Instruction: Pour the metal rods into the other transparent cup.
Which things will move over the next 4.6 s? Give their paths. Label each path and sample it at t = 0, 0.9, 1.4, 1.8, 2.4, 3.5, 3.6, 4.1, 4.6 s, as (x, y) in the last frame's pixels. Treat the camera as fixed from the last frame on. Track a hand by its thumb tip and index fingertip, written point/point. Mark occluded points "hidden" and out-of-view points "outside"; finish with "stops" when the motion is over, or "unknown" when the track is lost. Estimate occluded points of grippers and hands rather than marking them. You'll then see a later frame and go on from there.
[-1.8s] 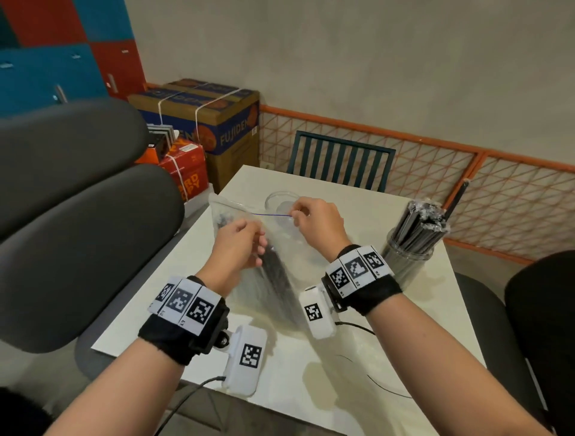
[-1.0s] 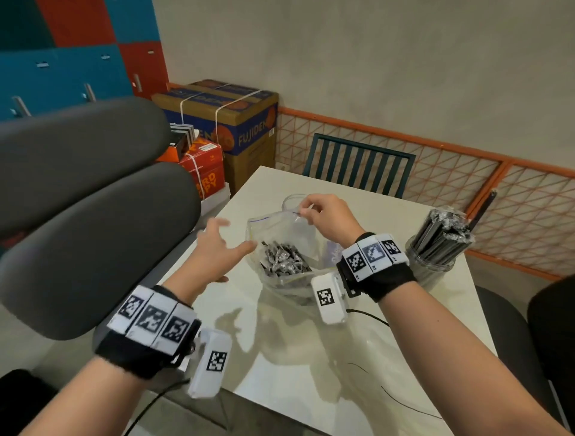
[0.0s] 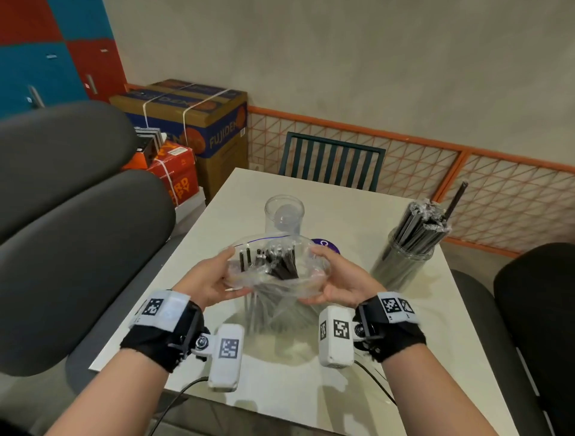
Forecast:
clear zip plastic bag: (277, 283) (277, 260) (277, 282) (279, 275) (266, 290) (278, 270) (285, 238) (292, 172) (303, 111)
bundle of wrapped metal rods: (274, 279) (283, 246) (277, 268) (283, 273) (267, 270) (280, 283) (280, 273) (288, 224) (301, 123)
left hand: (237, 249)/(241, 258) (242, 268)/(255, 262) (251, 272)/(258, 273) (257, 256)/(252, 258) (232, 257)/(247, 260) (264, 263)/(274, 284) (265, 242)/(284, 273) (288, 190)/(293, 200) (294, 154)/(294, 119)
right hand: (305, 250)/(291, 259) (304, 275)/(303, 259) (301, 264)/(293, 274) (307, 267)/(314, 248) (287, 263)/(280, 271) (301, 274)/(292, 266) (305, 253)/(298, 251) (302, 178)/(293, 181) (303, 137)/(302, 114)

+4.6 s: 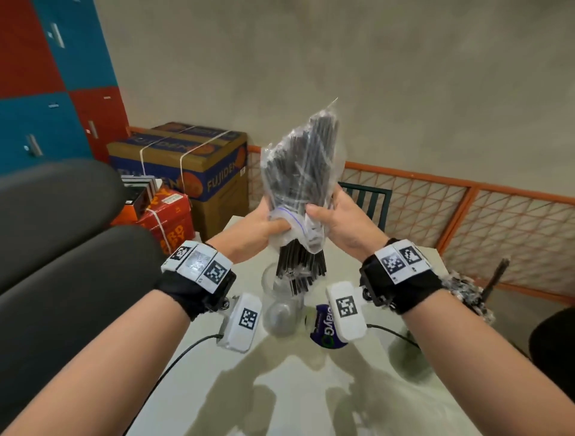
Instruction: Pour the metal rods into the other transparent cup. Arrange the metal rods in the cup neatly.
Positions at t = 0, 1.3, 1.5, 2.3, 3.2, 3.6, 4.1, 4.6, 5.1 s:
clear zip plastic bag: (303, 180) (308, 244) (308, 248) (324, 188) (298, 255) (323, 284) (344, 274) (427, 360) outside
bundle of wrapped metal rods: (301, 202) (294, 251) (286, 278) stops
left hand: (293, 231)/(292, 187) (284, 245)/(269, 211) (284, 231)/(258, 199) (273, 171)/(284, 187) (298, 225)/(293, 208) (257, 347)/(272, 332) (315, 295)/(325, 293) (382, 362)/(376, 360) (395, 388)/(398, 371)
right hand: (304, 212)/(302, 182) (298, 246)/(305, 225) (298, 247)/(304, 215) (342, 168)/(336, 161) (313, 243)/(322, 244) (356, 235)/(363, 255) (428, 292)/(489, 257) outside outside

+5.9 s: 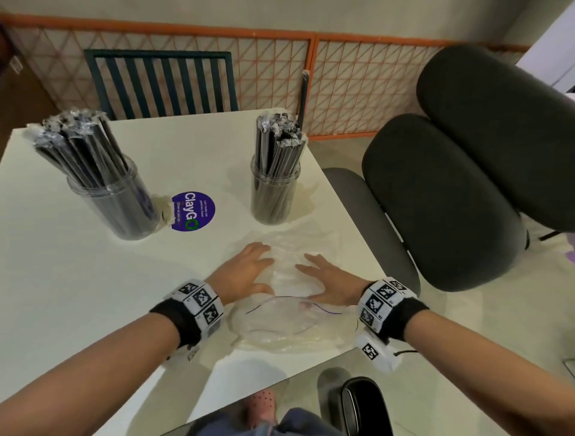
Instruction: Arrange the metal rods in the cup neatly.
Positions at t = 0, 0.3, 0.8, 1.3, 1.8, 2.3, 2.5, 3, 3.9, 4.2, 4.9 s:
clear zip plastic bag: (292, 279) (283, 291) (284, 287) (286, 277) stops
bundle of wrapped metal rods: (277, 165) (277, 165) (277, 165) (277, 165) (276, 157) (275, 155) (278, 152) (275, 154) (275, 148) (272, 153) (270, 152)
left hand: (275, 290)/(275, 254) (256, 348)/(262, 278) (268, 332)/(266, 279) (270, 265)/(266, 237) (276, 149)/(254, 117) (268, 112)/(235, 89) (306, 157)/(253, 113) (276, 137)/(244, 103) (282, 142)/(264, 117) (278, 162)/(252, 116) (273, 138)/(235, 112)
right hand: (301, 303)/(295, 264) (305, 358)/(280, 288) (300, 325)/(288, 277) (299, 265)/(291, 236) (268, 163)/(284, 115) (292, 173)/(303, 123) (286, 170)/(295, 127) (300, 159)/(306, 124) (285, 146)/(291, 118) (271, 177)/(297, 133) (284, 178)/(290, 130)

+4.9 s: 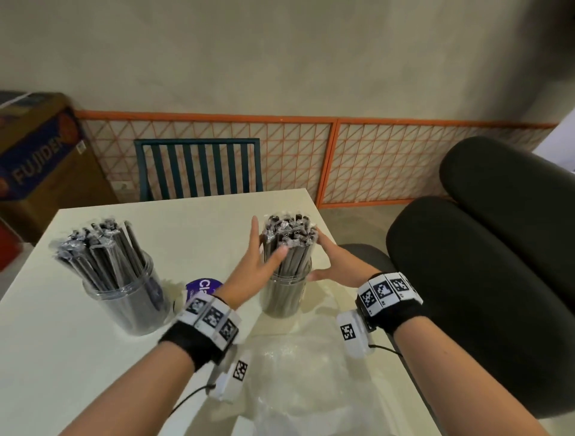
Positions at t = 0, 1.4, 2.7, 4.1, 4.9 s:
bundle of wrapped metal rods: (287, 256) (284, 252) (285, 244) stops
left hand: (291, 247)/(254, 214) (294, 255)/(280, 218) (293, 244)/(284, 207) (278, 261)/(256, 218) (68, 289)/(55, 260)
right hand: (302, 280)/(309, 227) (276, 268)/(310, 216) (281, 253)/(296, 218) (280, 272)/(315, 229) (111, 292)/(150, 232)

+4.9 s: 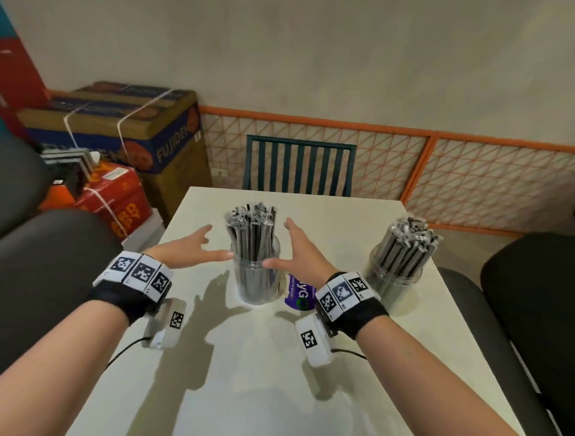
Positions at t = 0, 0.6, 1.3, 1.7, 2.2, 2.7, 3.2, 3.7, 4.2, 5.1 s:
bundle of wrapped metal rods: (254, 247) (253, 236) (250, 232) (253, 243) (254, 236) (252, 242) stops
left hand: (237, 253)/(213, 227) (262, 232)/(264, 211) (256, 227)/(258, 208) (248, 245)/(237, 210) (256, 224)/(263, 208) (259, 247)/(263, 221) (252, 238)/(258, 216) (249, 239)/(260, 217) (263, 241)/(261, 217) (258, 234)/(251, 209)
right hand: (262, 262)/(288, 219) (251, 235)/(254, 221) (251, 230)/(261, 206) (249, 258)/(278, 222) (258, 236)/(265, 219) (241, 254)/(261, 224) (250, 241)/(266, 208) (262, 241)/(265, 212) (250, 241)/(260, 217) (252, 238)/(260, 215)

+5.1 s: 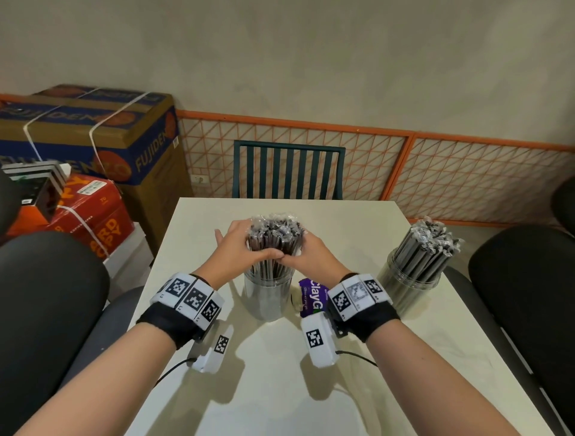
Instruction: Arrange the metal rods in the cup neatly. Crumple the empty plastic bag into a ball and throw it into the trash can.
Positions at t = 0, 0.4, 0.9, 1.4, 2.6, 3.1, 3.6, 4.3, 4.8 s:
clear zip plastic bag: hidden hidden hidden outside outside (454, 420) (509, 402) (555, 424) (541, 370)
bundle of wrapped metal rods: (272, 258) (271, 264) (271, 271) stops
clear zip plastic bag: hidden hidden hidden hidden outside (442, 434) (503, 429) (535, 413) (522, 361)
left hand: (282, 250)/(269, 223) (286, 273)/(275, 238) (249, 278)/(231, 252) (374, 392)/(353, 396) (391, 366)/(430, 402) (436, 431)/(435, 427) (500, 412)/(470, 350) outside/(570, 414) (479, 353)/(489, 328)
right hand: (275, 255)/(278, 229) (279, 273)/(281, 236) (314, 281)/(317, 241) (500, 384)/(506, 367) (509, 401)/(548, 416) (537, 343)/(513, 303) (511, 396)/(486, 377) (528, 369)/(542, 359) (565, 396)/(522, 328)

